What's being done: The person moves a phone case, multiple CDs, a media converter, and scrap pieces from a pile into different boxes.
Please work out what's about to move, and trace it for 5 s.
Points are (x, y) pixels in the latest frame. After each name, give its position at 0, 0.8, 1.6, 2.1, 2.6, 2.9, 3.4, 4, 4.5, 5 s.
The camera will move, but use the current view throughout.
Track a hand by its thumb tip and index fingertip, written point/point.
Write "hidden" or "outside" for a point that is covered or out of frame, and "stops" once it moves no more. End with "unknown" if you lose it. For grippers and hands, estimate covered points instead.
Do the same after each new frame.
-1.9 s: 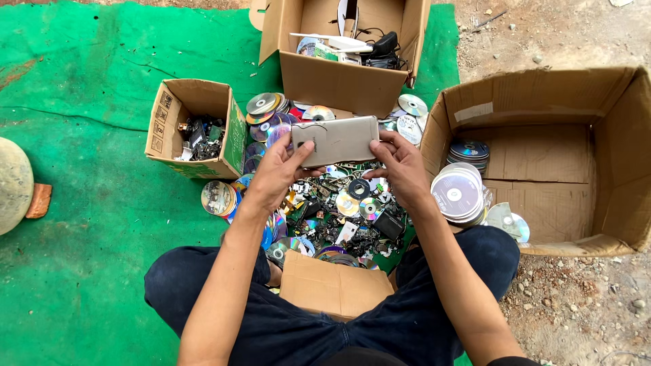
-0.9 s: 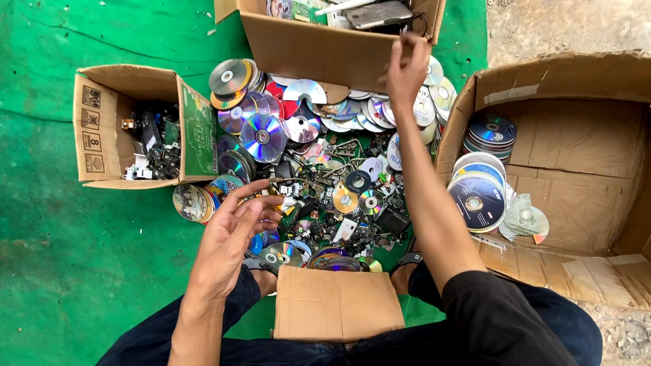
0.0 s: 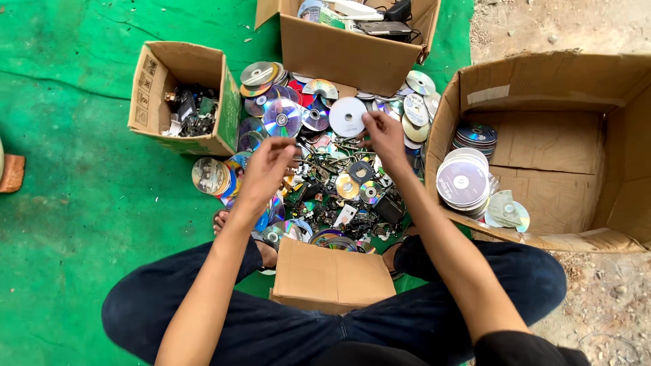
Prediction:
pale lavender CD: (348, 117) (391, 168) (473, 175) (467, 182) stops
black-label mini CD: (360, 172) (360, 172) (360, 172) (360, 172) (363, 172) (355, 190) (353, 169) (381, 168) (404, 184) (409, 195)
left hand: (293, 148)/(294, 140) (362, 167)/(368, 173) (375, 160)/(373, 145) (370, 153)/(369, 136) (356, 152)/(356, 134) (357, 158)/(356, 142) (347, 155)/(343, 141) (361, 166)/(361, 156) (372, 180)/(377, 188) (378, 186)/(384, 196)
right hand: (365, 116)/(362, 115) (422, 167)/(421, 174) (493, 173)/(492, 168) (397, 184)/(398, 180) (367, 179)/(377, 166) (360, 185)/(365, 178) (367, 169)/(365, 161) (401, 170)/(402, 163) (423, 182)/(430, 184) (425, 192)/(431, 198)

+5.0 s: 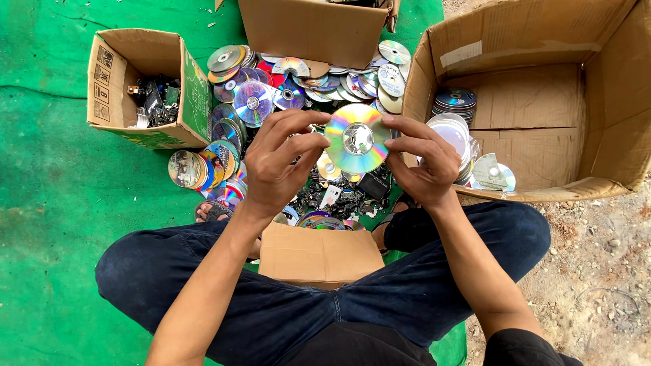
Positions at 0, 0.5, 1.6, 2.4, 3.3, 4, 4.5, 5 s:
black-label mini CD: (357, 138) (355, 129) (432, 146) (504, 132) (481, 134) stops
gold mini CD: (329, 168) (329, 168) (329, 168) (329, 168) (329, 168) (331, 155) (349, 109) (359, 119)
left hand: (327, 134)/(332, 143) (330, 133)/(326, 118) (323, 121)/(315, 101) (339, 122)/(331, 108) (333, 125)/(328, 110) (302, 124)/(294, 109) (335, 119)/(328, 99) (328, 112)/(341, 116)
right hand: (383, 140)/(388, 144) (372, 141)/(378, 130) (433, 156)/(445, 136) (510, 140)/(511, 135) (399, 60)/(399, 79) (334, 151)/(337, 150) (364, 122)/(369, 104) (378, 130)/(380, 133)

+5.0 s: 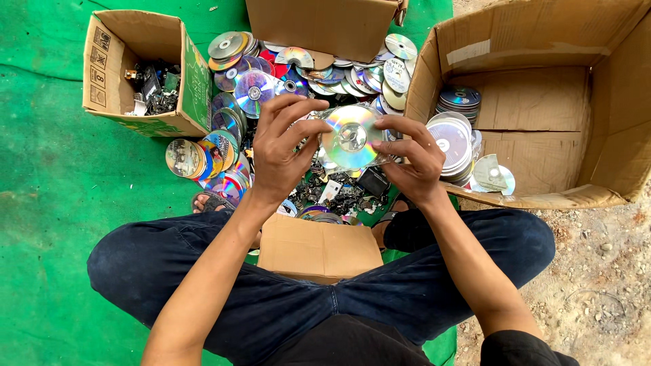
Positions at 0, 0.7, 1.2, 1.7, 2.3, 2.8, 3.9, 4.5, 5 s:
gold mini CD: (352, 136) (460, 135) (485, 135) (500, 89) hidden hidden hidden hidden hidden
white printed mini CD: (331, 156) (331, 156) (331, 156) (331, 156) (337, 147) (378, 122) (382, 132) (537, 78) (491, 142)
left hand: (321, 122)/(334, 128) (331, 129)/(326, 109) (333, 117)/(328, 107) (331, 111)/(330, 97) (300, 107)/(299, 91) (355, 135)/(357, 128) (354, 129)/(357, 131) (359, 129)/(352, 113) (362, 126)/(356, 115)
right hand: (373, 141)/(374, 145) (544, 86)/(543, 83) (496, 151)/(490, 145) (374, 76)/(367, 75) (343, 155)/(343, 151) (401, 132)/(400, 125) (400, 136)/(403, 136) (546, 86)/(548, 85) (494, 155)/(494, 152)

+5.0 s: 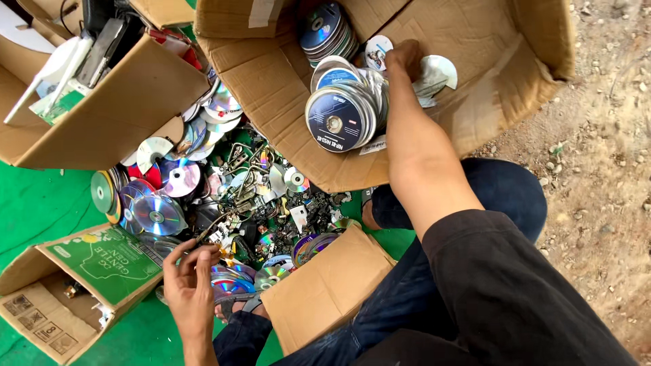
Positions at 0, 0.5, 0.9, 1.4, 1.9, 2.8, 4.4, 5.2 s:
dark blue picture mini CD: (297, 179) (297, 179) (288, 167) (175, 269) (185, 269) (190, 260) (378, 44) (378, 44)
black media converter: (321, 174) (321, 174) (321, 174) (321, 174) (321, 174) (321, 174) (321, 174) (331, 165)
left hand: (204, 253)/(193, 241) (186, 270)/(174, 257) (142, 334)/(137, 321) (144, 329)/(128, 308) (160, 316)/(150, 303) (155, 333)/(125, 322) (146, 288)/(137, 274) outside

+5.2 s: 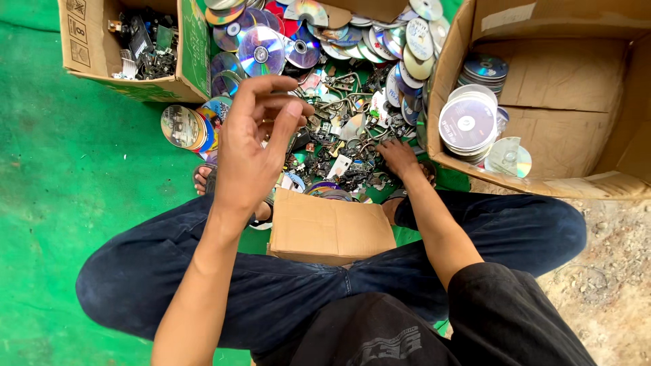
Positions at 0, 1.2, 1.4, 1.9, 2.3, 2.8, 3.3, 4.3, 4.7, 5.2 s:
black media converter: (395, 161) (404, 98) (409, 103) (445, 112) (432, 130) (441, 133) (420, 57) outside outside hidden
white CD with barcode label: hidden hidden hidden hidden hidden hidden hidden hidden (337, 28) (327, 57)
left hand: (297, 102)/(295, 87) (359, 105)/(348, 94) (362, 112)/(350, 88) (367, 114)/(366, 80) (392, 136)/(397, 92) (393, 135)/(396, 91) (346, 78)/(318, 55) (224, 57)/(217, 54) (219, 58)/(213, 51) (213, 45)/(205, 32)
right hand: (393, 158)/(377, 146) (409, 104)/(402, 81) (410, 109)/(408, 74) (411, 117)/(430, 84) (374, 129)/(381, 100) (372, 130)/(376, 104) (400, 59)/(401, 51) outside (340, 58)/(341, 61) (337, 71)/(337, 77)

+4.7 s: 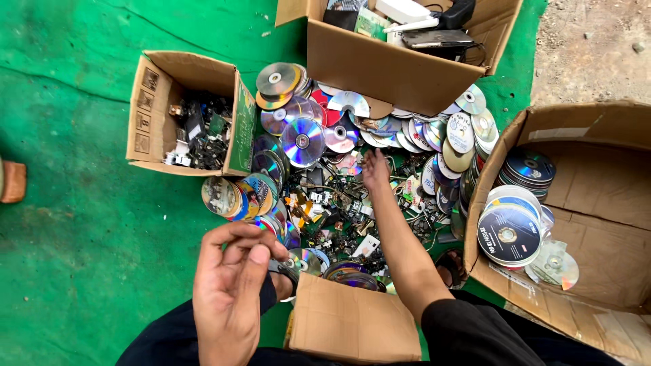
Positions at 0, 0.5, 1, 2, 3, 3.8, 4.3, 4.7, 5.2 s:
white CD with barcode label: (376, 143) (366, 154) (380, 246) (452, 331) (487, 290) (525, 262) (516, 257) stops
left hand: (260, 252)/(255, 237) (256, 272)/(250, 249) (335, 256)/(323, 227) (395, 331)/(406, 351) (404, 308)/(401, 289) (434, 266)/(431, 248) (382, 266)/(379, 246) (375, 286)/(374, 264) (365, 284)/(362, 265)
right hand: (376, 150)/(377, 150) (371, 160)/(371, 165) (418, 248)/(411, 243) (500, 322)/(506, 336) (539, 305)/(546, 279) (533, 242)/(533, 234) (407, 190)/(401, 194) (424, 184)/(422, 188) (419, 198)/(416, 193)

